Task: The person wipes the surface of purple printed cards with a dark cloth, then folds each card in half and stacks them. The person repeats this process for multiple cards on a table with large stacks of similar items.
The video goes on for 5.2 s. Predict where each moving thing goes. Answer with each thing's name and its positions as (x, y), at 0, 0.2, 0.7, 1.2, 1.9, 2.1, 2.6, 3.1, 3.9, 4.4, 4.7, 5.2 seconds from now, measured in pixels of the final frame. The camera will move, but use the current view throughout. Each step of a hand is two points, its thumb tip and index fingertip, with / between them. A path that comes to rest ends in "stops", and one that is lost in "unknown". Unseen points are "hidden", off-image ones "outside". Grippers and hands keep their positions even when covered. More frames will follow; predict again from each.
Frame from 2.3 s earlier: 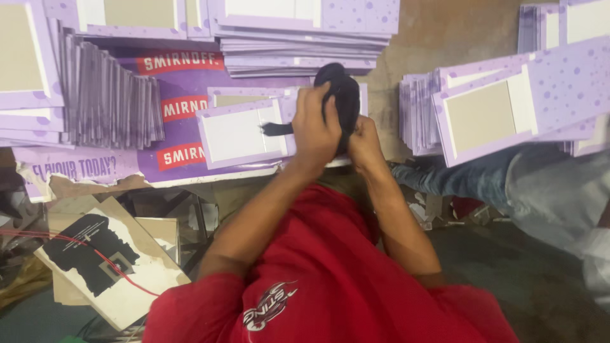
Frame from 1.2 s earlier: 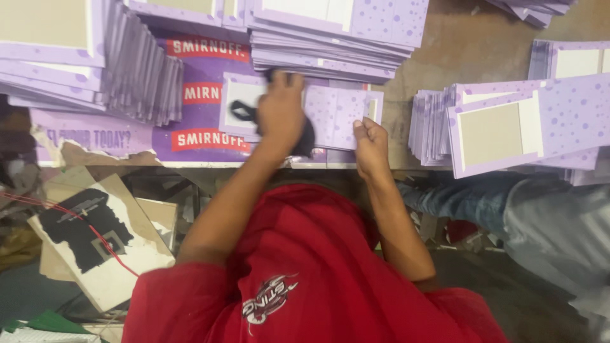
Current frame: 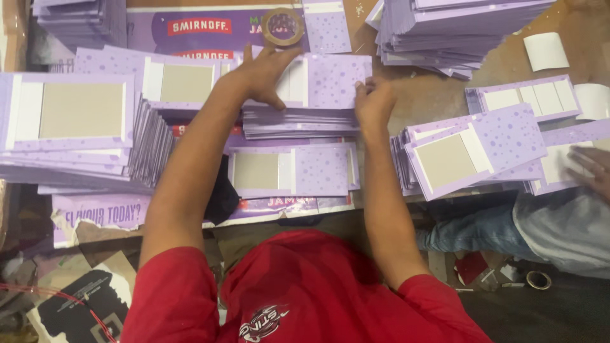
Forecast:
black cloth: (221, 192) (221, 192) (221, 192) (221, 192) (221, 192) (221, 192) (221, 192) (199, 162) (328, 149) (265, 145) (217, 154) (195, 191)
purple dotted card with grey panel: (290, 171) (290, 171) (290, 171) (286, 160) (282, 162) (288, 160) (274, 154) (292, 158) (283, 163) (284, 161) (283, 156) (294, 58)
left hand: (280, 112)/(298, 50) (278, 110)/(297, 52) (284, 113)/(306, 50) (315, 190)/(324, 138) (318, 188)/(318, 136) (310, 174)/(300, 140) (301, 180)/(301, 157) (226, 172)/(206, 153) (337, 166)/(342, 155) (271, 155)/(272, 147) (226, 165)/(218, 155) (196, 191)/(186, 183)
right hand: (360, 79)/(367, 78) (357, 82)/(365, 81) (362, 83)/(371, 77) (330, 160)/(343, 157) (324, 157)/(328, 146) (335, 157)/(339, 143) (264, 161)/(279, 131) (340, 169)/(342, 164) (342, 170)/(343, 175) (336, 169)/(338, 169) (337, 170)/(338, 162) (352, 66)/(355, 66)

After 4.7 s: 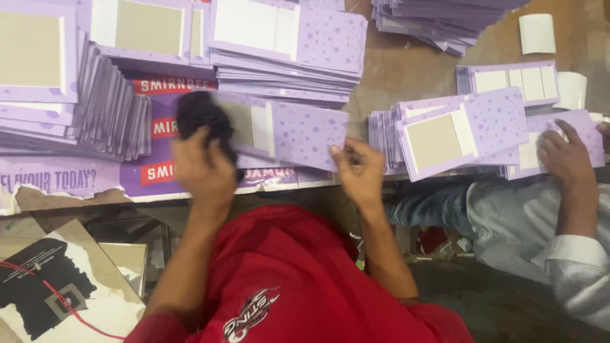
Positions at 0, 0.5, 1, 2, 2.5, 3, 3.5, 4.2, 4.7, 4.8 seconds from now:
black cloth: (205, 126) (177, 167) (215, 148) (182, 148) (182, 157) stops
purple dotted card with grey panel: (278, 131) (293, 17) (294, 27) stops
purple dotted card with grey panel: (282, 131) (282, 131) (282, 131) (282, 131) (283, 138) (286, 165) (272, 152) (284, 152) (284, 141) (284, 138)
small stack of purple dotted cards: (286, 152) (286, 152) (286, 152) (286, 152) (278, 145) (281, 168) (258, 146) (276, 154) (274, 150) (274, 150)
left hand: (215, 139)/(206, 127) (180, 167)/(168, 157) (229, 144)/(215, 137) (199, 140)/(167, 124) (241, 164)/(218, 161) (242, 170)/(215, 166) (261, 171)/(224, 141) (312, 146)/(316, 121) (299, 175)/(309, 124) (302, 173)/(309, 122)
right hand: (336, 148)/(337, 140) (357, 32)/(360, 32) (359, 53)/(386, 34) (316, 158)/(340, 120) (282, 179)/(255, 112) (268, 179)/(279, 139) (277, 181)/(298, 133) (301, 161)/(296, 161) (323, 160)/(341, 145) (323, 155)/(342, 142)

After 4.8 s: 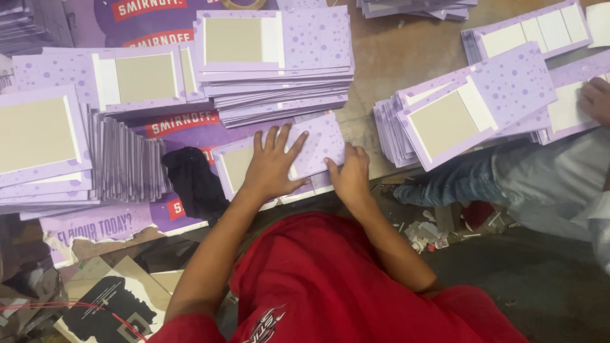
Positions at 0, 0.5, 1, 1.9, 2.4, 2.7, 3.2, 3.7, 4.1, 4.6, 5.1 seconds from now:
black cloth: (195, 183) (195, 183) (195, 183) (195, 183) (195, 183) (176, 168) (321, 148) (292, 149) (286, 169) (181, 197) (216, 206)
purple dotted card with grey panel: (280, 155) (279, 156) (276, 160) (274, 157) (273, 158) (272, 156) (274, 154) (280, 147) (278, 147) (278, 126) (253, 18)
left hand: (308, 182)/(306, 132) (313, 179)/(307, 136) (313, 180)/(286, 125) (305, 182)/(278, 130) (307, 183)/(281, 131) (203, 171)/(165, 164) (327, 150)/(320, 135) (306, 130)/(304, 126) (308, 169)/(306, 164) (181, 188)/(174, 193) (214, 202)/(210, 208)
right hand: (326, 160)/(344, 144) (327, 155)/(342, 145) (318, 143)/(318, 133) (326, 143)/(325, 132) (310, 150)/(311, 143) (330, 149)/(331, 142) (338, 147)/(337, 144) (342, 148)/(342, 144) (338, 149)/(339, 147) (339, 135)/(339, 124) (339, 27)/(338, 22)

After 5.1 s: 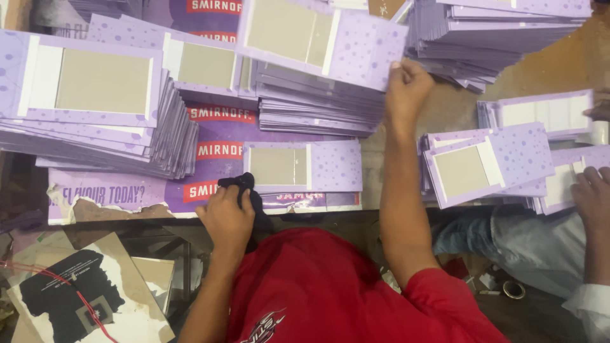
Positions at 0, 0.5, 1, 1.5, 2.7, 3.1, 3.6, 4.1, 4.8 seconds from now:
black cloth: (243, 198) (252, 182) (301, 167) (301, 169) (299, 164) (253, 196) (315, 164) (310, 162) (227, 183)
purple dotted card with grey panel: (322, 40) (326, 55) (325, 60) (325, 60) (325, 60) (325, 60) (325, 60) (325, 60) hidden
purple dotted card with grey panel: (302, 167) (302, 167) (311, 157) (313, 158) (315, 156) (303, 158) (307, 159) (302, 161) (311, 69)
left hand: (245, 193)/(239, 198) (261, 176)/(249, 171) (325, 178)/(310, 144) (323, 177)/(309, 144) (310, 165)/(302, 146) (304, 155)/(295, 151) (320, 150)/(306, 134) (307, 147)/(302, 135) (218, 168)/(205, 160)
right hand: (394, 64)/(392, 60) (376, 94)/(394, 80) (353, 160)/(363, 155) (352, 156)/(361, 153) (338, 159)/(337, 146) (283, 176)/(300, 141) (353, 169)/(355, 171) (351, 165)/(353, 177) (376, 85)/(364, 83)

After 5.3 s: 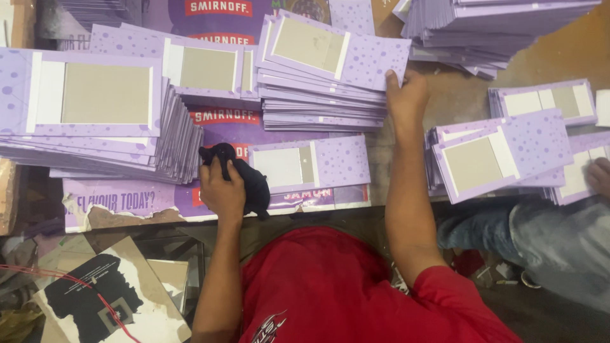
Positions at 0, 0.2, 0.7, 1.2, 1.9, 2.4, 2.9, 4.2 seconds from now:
black cloth: (238, 177) (240, 179) (271, 162) (270, 165) (274, 164) (275, 163) (276, 161) (266, 158)
purple dotted card with grey panel: (337, 53) (339, 53) (334, 72) stops
left hand: (230, 162)/(217, 155) (231, 162)/(217, 155) (288, 170)/(263, 142) (291, 170)/(266, 141) (292, 170)/(266, 141) (293, 167)/(267, 139) (294, 169)/(268, 140) (286, 158)/(277, 146)
right hand: (391, 73)/(396, 73) (384, 78)/(418, 58) (347, 159)/(362, 152) (345, 158)/(366, 148) (344, 159)/(365, 151) (343, 156)/(355, 146) (342, 162)/(343, 154) (305, 182)/(307, 151)

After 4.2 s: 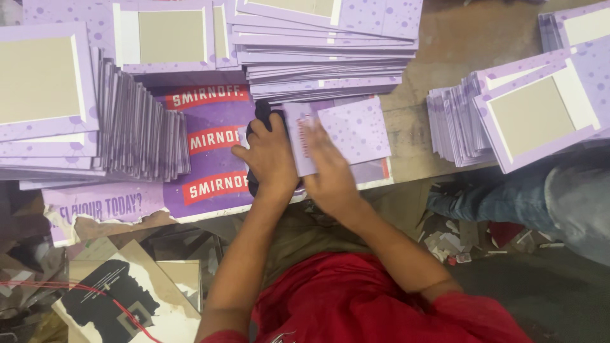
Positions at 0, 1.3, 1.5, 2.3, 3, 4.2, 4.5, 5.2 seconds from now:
black cloth: (262, 138) (320, 141) (351, 133) (289, 204) (257, 186) (213, 182) (341, 149) (272, 161)
purple dotted card with white and grey panel: (301, 139) (311, 144) (307, 136) (327, 137) (315, 124) (332, 121) (293, 160) (307, 143)
left hand: (286, 135)/(273, 122) (326, 122)/(328, 107) (377, 132)/(377, 121) (298, 199)/(289, 200) (275, 164)/(236, 144) (217, 166)/(206, 149) (366, 132)/(364, 113) (266, 136)/(262, 136)
right hand: (310, 162)/(307, 124) (383, 137)/(379, 132) (379, 131)/(375, 126) (380, 134)/(378, 126) (330, 133)/(321, 128) (385, 124)/(384, 114) (375, 132)/(357, 133) (379, 132)/(359, 132)

